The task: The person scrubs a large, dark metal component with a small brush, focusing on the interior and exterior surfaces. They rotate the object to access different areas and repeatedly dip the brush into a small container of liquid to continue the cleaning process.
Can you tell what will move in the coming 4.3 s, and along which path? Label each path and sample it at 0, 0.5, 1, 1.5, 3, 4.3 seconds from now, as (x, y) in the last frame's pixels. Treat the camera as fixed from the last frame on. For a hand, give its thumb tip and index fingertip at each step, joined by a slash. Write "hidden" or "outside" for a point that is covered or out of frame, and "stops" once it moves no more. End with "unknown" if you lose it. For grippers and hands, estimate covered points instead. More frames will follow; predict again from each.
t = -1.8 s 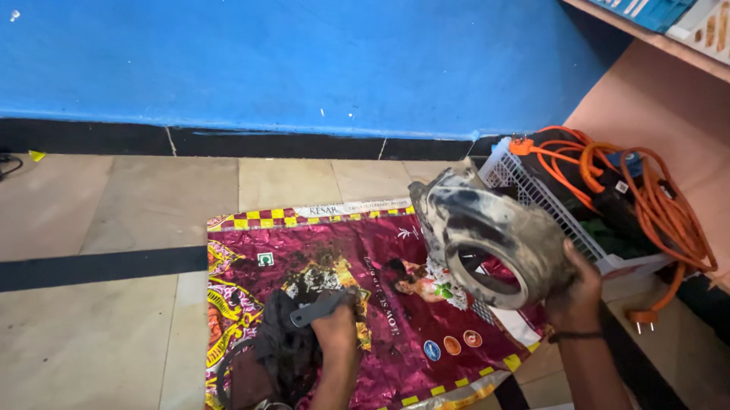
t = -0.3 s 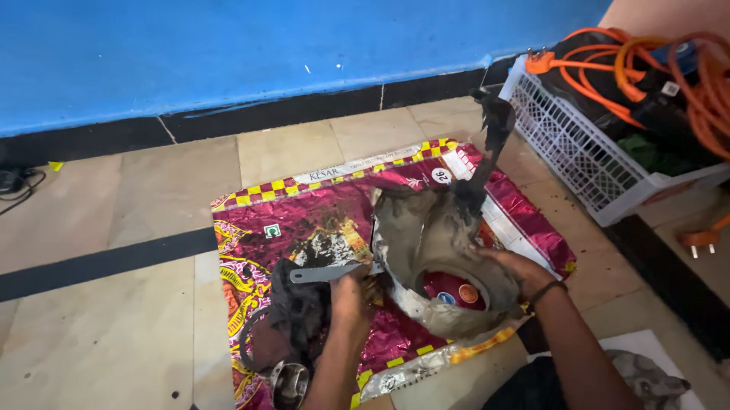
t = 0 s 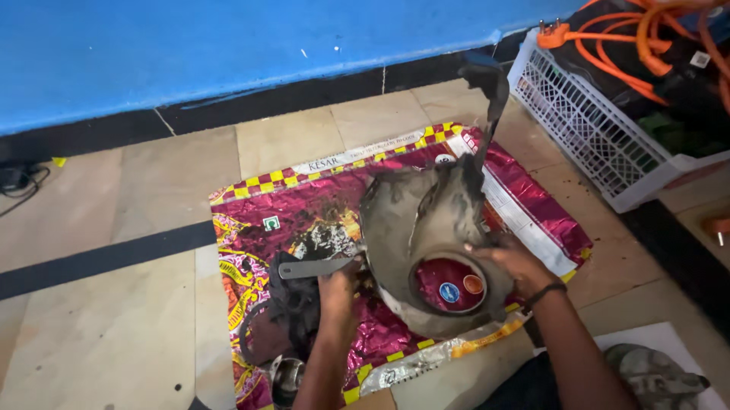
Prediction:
black and dusty gray engine cover: (439, 222) (412, 171) (386, 196) (382, 197) (378, 192) (377, 193)
small gray-handled brush: (319, 268) (322, 278) (365, 288) (361, 254) (398, 270) (390, 274)
left hand: (356, 264)/(348, 256) (354, 266)/(356, 278) (377, 278)/(373, 267) (375, 253)/(375, 245) (405, 264)/(409, 252) (399, 278)/(398, 266)
right hand: (468, 249)/(468, 241) (478, 199)/(485, 193) (437, 201)/(455, 186) (424, 175)/(443, 186) (421, 170)/(434, 172) (421, 169)/(432, 172)

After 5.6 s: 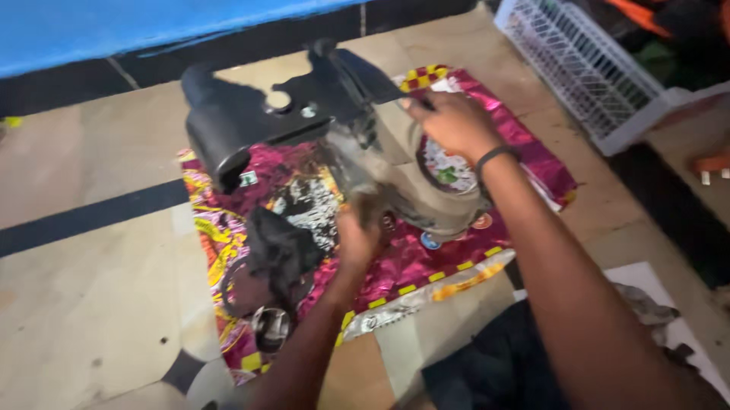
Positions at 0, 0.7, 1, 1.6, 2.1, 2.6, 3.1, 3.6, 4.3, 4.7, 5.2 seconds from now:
black and dusty gray engine cover: (360, 134) (363, 136) (354, 132) (360, 132) (363, 136) (363, 131) (362, 129) (363, 129) (362, 120) stops
small gray-handled brush: (365, 210) (344, 204) (369, 207) (327, 191) (326, 185) (325, 185) (329, 187) (331, 188) (336, 186) (358, 186) (336, 180)
left hand: (376, 206)/(371, 198) (360, 198)/(355, 195) (375, 210)/(377, 198) (343, 190)/(342, 180) (339, 185)/(340, 176) (339, 193)/(338, 183) (344, 184)/(343, 174) (346, 188)/(346, 182) (347, 186)/(349, 181) (365, 198)/(362, 177) (346, 175)/(345, 170)

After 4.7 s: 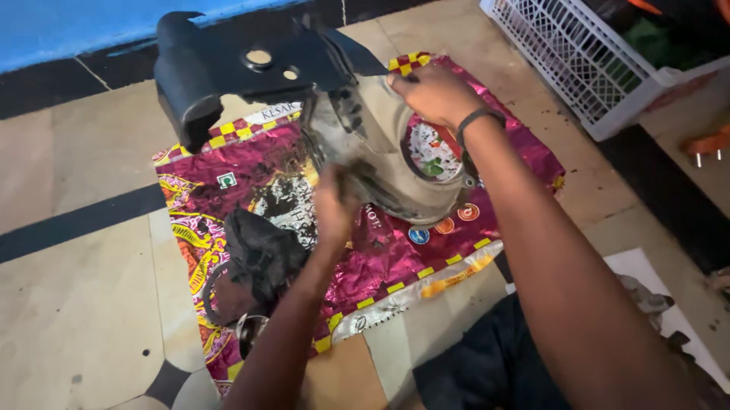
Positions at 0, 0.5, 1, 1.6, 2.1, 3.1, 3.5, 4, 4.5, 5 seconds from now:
small gray-handled brush: (343, 180) (321, 175) (330, 179) (306, 173) (353, 186) (350, 185) (307, 171) (270, 151) (266, 146) (257, 148)
left hand: (351, 192)/(347, 170) (332, 170)/(329, 164) (343, 177)/(345, 169) (320, 168)/(319, 162) (350, 191)/(350, 172) (352, 198)/(354, 180) (312, 168)/(300, 160) (281, 145)/(275, 135) (278, 155)/(275, 135) (271, 153)/(271, 144)

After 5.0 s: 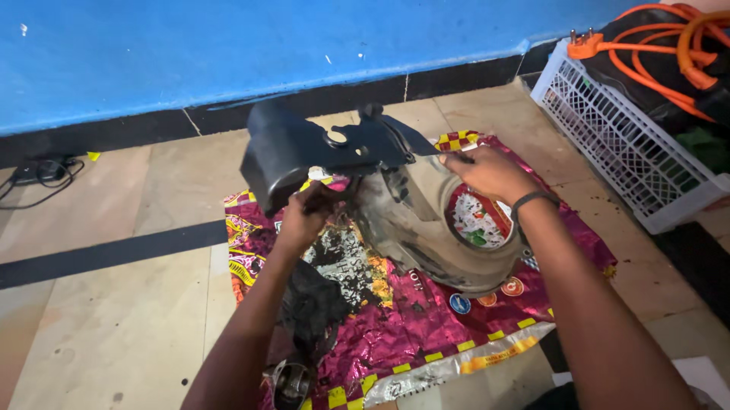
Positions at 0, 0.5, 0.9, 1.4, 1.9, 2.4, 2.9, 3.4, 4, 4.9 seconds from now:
small gray-handled brush: (319, 200) (312, 198) (336, 216) (331, 211) (411, 256) (434, 281) (397, 256) (416, 258) (407, 261) (392, 262)
left hand: (331, 206)/(331, 199) (327, 199)/(328, 189) (345, 219)/(345, 205) (345, 209)/(339, 199) (408, 258)/(411, 240) (436, 285)/(431, 261) (406, 253)/(392, 239) (423, 264)/(395, 235) (418, 260)/(389, 244) (400, 263)/(398, 250)

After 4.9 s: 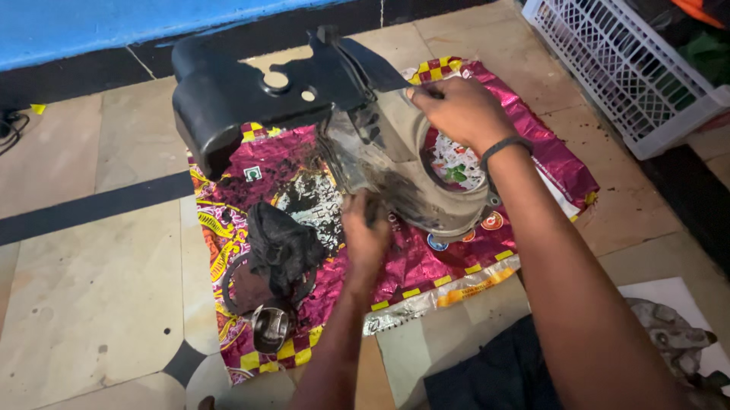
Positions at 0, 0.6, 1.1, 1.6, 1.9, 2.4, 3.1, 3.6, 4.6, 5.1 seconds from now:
small gray-handled brush: (372, 207) (382, 226) (404, 224) (401, 212) (410, 220) (393, 221) (389, 231) (406, 240) (385, 222) (409, 221)
left hand: (380, 208)/(378, 195) (391, 225)/(386, 210) (398, 237)/(403, 212) (400, 217)/(398, 204) (406, 218)/(400, 198) (399, 228)/(395, 211) (403, 228)/(397, 222) (416, 244)/(408, 236) (398, 226)/(392, 209) (417, 227)/(420, 205)

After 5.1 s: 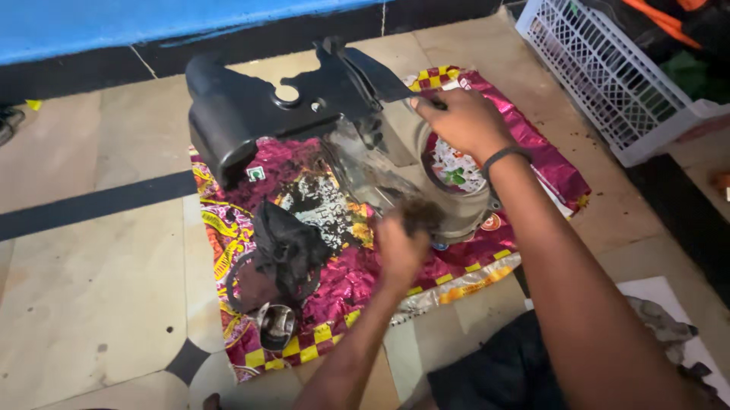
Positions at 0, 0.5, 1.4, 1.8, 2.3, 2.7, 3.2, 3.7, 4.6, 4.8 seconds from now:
small gray-handled brush: (413, 218) (420, 213) (391, 202) (396, 201) (432, 219) (430, 232) (408, 231) (419, 228) (436, 254) (445, 257)
left hand: (421, 223)/(423, 202) (421, 228)/(413, 194) (403, 201)/(396, 196) (407, 199)/(400, 191) (442, 222)/(437, 209) (439, 236)/(432, 222) (418, 224)/(414, 220) (434, 230)/(428, 220) (446, 253)/(442, 251) (453, 256)/(444, 252)

